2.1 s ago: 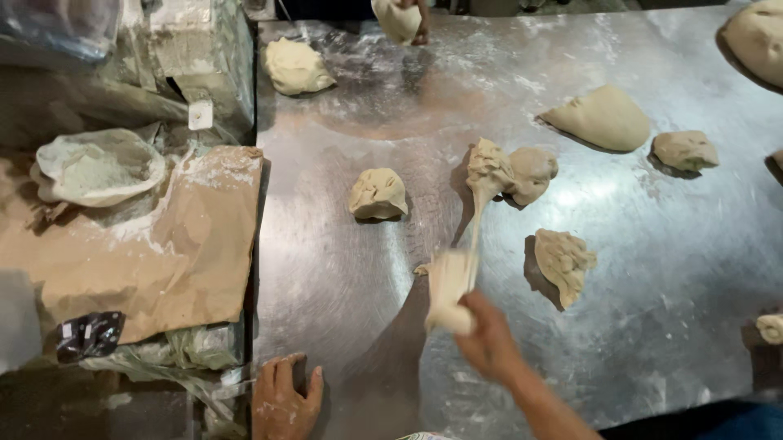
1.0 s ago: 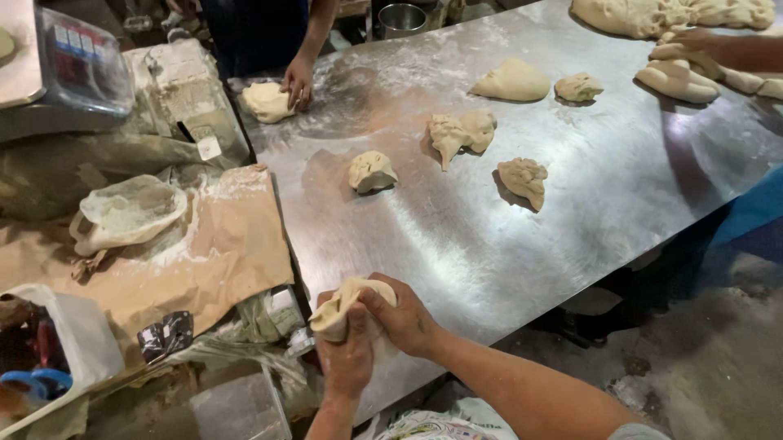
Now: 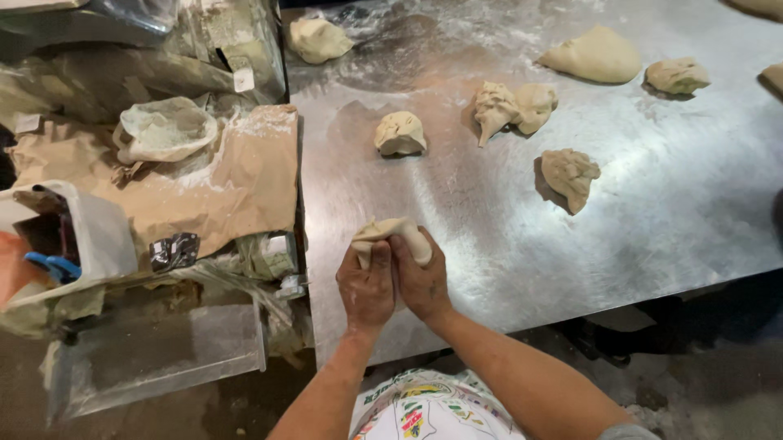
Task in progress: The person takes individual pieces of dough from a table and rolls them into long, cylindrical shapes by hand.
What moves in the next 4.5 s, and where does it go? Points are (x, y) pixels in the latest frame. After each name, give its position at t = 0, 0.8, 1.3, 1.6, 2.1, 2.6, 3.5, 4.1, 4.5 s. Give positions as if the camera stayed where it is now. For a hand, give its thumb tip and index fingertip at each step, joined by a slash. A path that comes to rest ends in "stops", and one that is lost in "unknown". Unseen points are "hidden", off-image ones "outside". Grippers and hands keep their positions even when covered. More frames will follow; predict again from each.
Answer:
piece of pale dough: (391, 242) (371, 259) (365, 251) (368, 241) (364, 254) (361, 247) (376, 262) (376, 261) (367, 259)
left hand: (379, 249)/(378, 240) (388, 310)/(380, 269) (350, 261)/(331, 237) (384, 274)/(355, 247) (346, 238)/(339, 226) (357, 275)/(345, 240) (368, 251)/(357, 234) (366, 266)/(358, 255) (367, 241)/(349, 225)
right hand: (394, 242)/(389, 238) (385, 304)/(391, 265) (385, 257)/(391, 227) (376, 287)/(368, 248) (341, 201)/(350, 212) (356, 256)/(361, 246) (361, 228)/(366, 235) (373, 245)/(385, 255) (359, 222)/(367, 228)

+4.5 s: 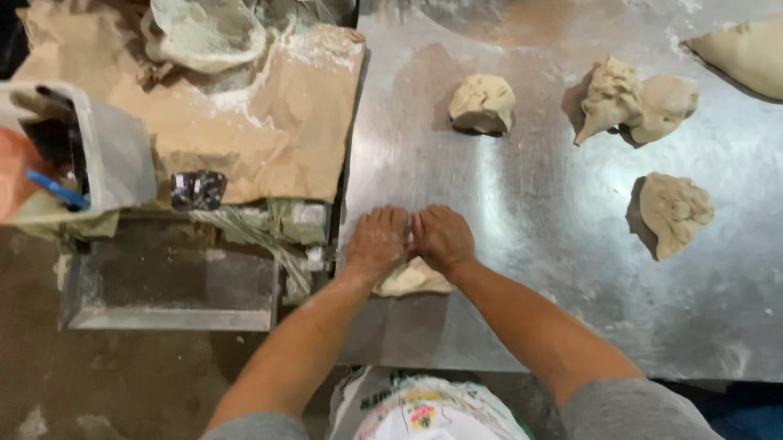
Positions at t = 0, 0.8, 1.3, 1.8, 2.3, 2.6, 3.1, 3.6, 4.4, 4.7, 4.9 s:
piece of pale dough: (412, 269) (410, 279) (414, 288) (417, 290) (419, 327) (431, 318) (429, 246) (431, 316) outside outside outside
piece of pale dough: (673, 211) (673, 211) (673, 211) (673, 211) (673, 211) (673, 211) (673, 211) (673, 211) (673, 211) (675, 187) (681, 195)
left hand: (417, 247)/(402, 224) (414, 269)/(400, 245) (423, 290)/(408, 260) (420, 280)/(413, 257) (416, 330)/(414, 286) (410, 323)/(407, 293) (432, 247)/(400, 207) (401, 342)/(400, 296) (407, 261)/(400, 237) (411, 253)/(403, 244) (415, 256)/(404, 248)
right hand: (414, 224)/(421, 232) (411, 264)/(421, 253) (421, 263)/(423, 265) (423, 259)/(425, 252) (428, 318)/(427, 285) (466, 323)/(447, 289) (448, 241)/(468, 205) (459, 352)/(483, 309) outside (659, 178)/(716, 170) (656, 186)/(676, 187)

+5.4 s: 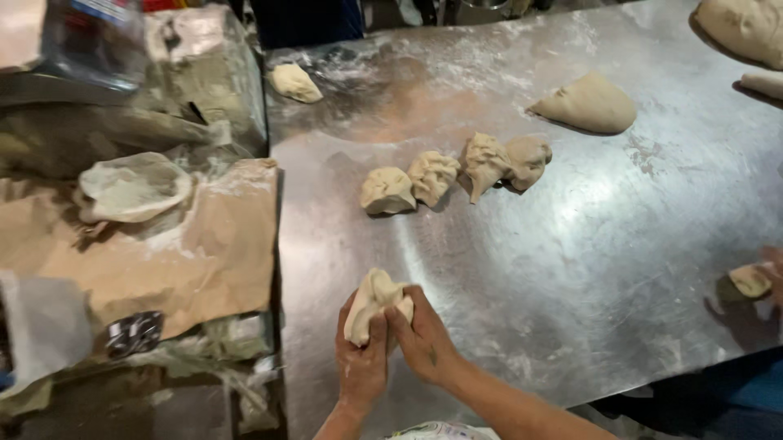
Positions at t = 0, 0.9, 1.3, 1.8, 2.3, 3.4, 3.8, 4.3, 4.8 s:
piece of pale dough: (377, 307) (295, 414) (335, 350) (366, 358) (359, 363) (362, 333) (359, 344) (355, 349) (344, 342)
left hand: (380, 313)/(369, 286) (310, 373)/(318, 358) (364, 388)/(341, 344) (392, 393)/(382, 342) (342, 373)/(348, 339) (393, 360)/(365, 324) (350, 317)/(337, 295) (349, 308)/(350, 284) (359, 317)/(344, 297)
right hand: (392, 305)/(397, 285) (347, 343)/(328, 342) (489, 309)/(466, 272) (393, 386)/(392, 341) (390, 378)/(388, 341) (386, 373)/(374, 330) (374, 280)/(373, 283) (353, 278)/(358, 285) (351, 293)/(362, 302)

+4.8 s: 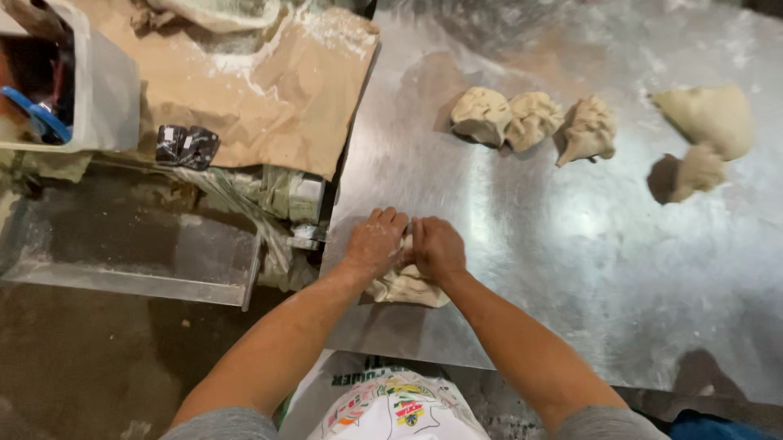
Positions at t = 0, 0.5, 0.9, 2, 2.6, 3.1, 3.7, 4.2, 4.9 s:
piece of pale dough: (409, 271) (412, 270) (415, 279) (417, 282) (413, 287) (419, 289) (420, 301) (419, 324) (428, 231)
left hand: (411, 250)/(404, 224) (415, 238)/(404, 224) (417, 325)/(415, 283) (417, 266)/(413, 244) (414, 275)/(408, 255) (423, 300)/(410, 266) (407, 323)/(415, 283) (388, 319)/(400, 290) (426, 195)/(407, 149)
right hand: (413, 223)/(417, 236) (423, 209)/(425, 230) (421, 312)/(428, 280) (430, 252)/(431, 255) (417, 264)/(426, 259) (423, 271)/(423, 266) (422, 318)/(425, 289) (447, 333)/(435, 293) (448, 200)/(469, 173)

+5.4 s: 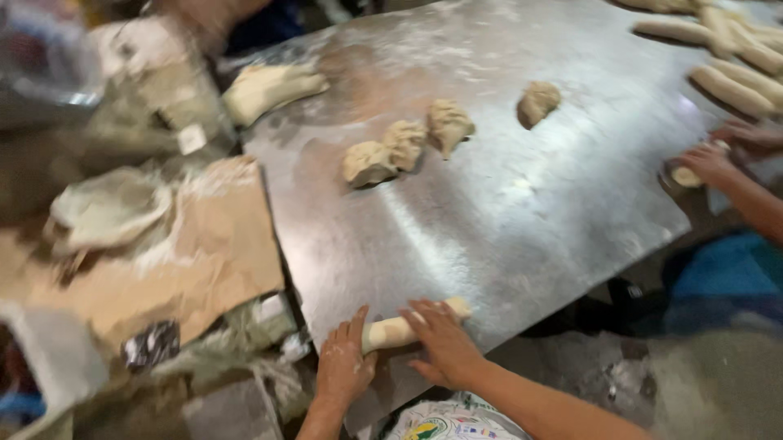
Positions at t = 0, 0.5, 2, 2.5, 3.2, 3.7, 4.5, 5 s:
piece of pale dough: (410, 325) (562, 194) hidden hidden hidden hidden hidden hidden
piece of pale dough: (368, 164) (368, 164) (410, 288) (353, 284) (354, 275) (378, 286) (376, 289) (377, 299)
left hand: (382, 350)/(362, 301) (371, 294)/(341, 273) (377, 286)/(354, 280) (350, 289)/(340, 272) (334, 287)/(351, 270) (406, 335)/(393, 293) (376, 300)/(343, 280) (360, 293)/(345, 283)
right hand: (417, 359)/(408, 309) (555, 186)/(558, 163) (408, 261)/(404, 264) (359, 271)/(358, 249) (463, 223)/(425, 203) (397, 338)/(396, 296) (390, 293)/(392, 263) (380, 254)/(382, 264)

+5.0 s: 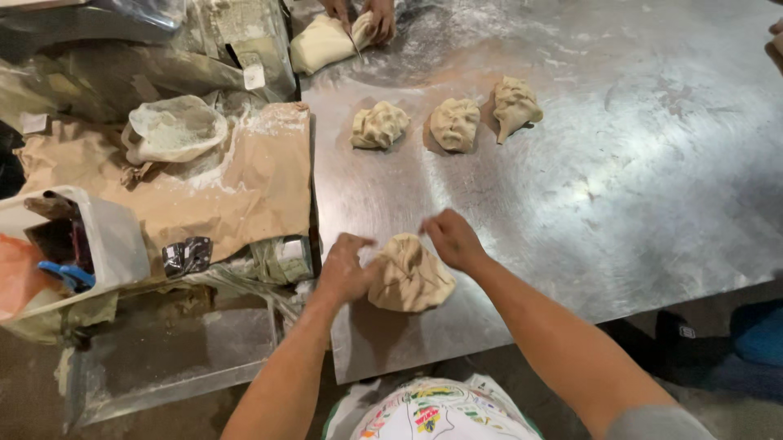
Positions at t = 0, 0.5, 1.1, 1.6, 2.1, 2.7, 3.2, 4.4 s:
piece of pale dough: (409, 274) (411, 272) (414, 280) (408, 263) (413, 290) (413, 280) (418, 283) (423, 309)
left hand: (390, 265)/(379, 251) (394, 238)/(392, 228) (407, 252)/(396, 233) (414, 288)/(407, 254) (414, 264)/(403, 245) (416, 275)/(402, 253) (408, 260)/(397, 244) (419, 321)/(408, 285)
right hand: (421, 229)/(422, 240) (393, 215)/(397, 228) (404, 230)/(412, 244) (415, 275)/(412, 261) (412, 247)/(421, 255) (414, 249)/(420, 252) (413, 265)/(421, 263) (426, 314)/(421, 288)

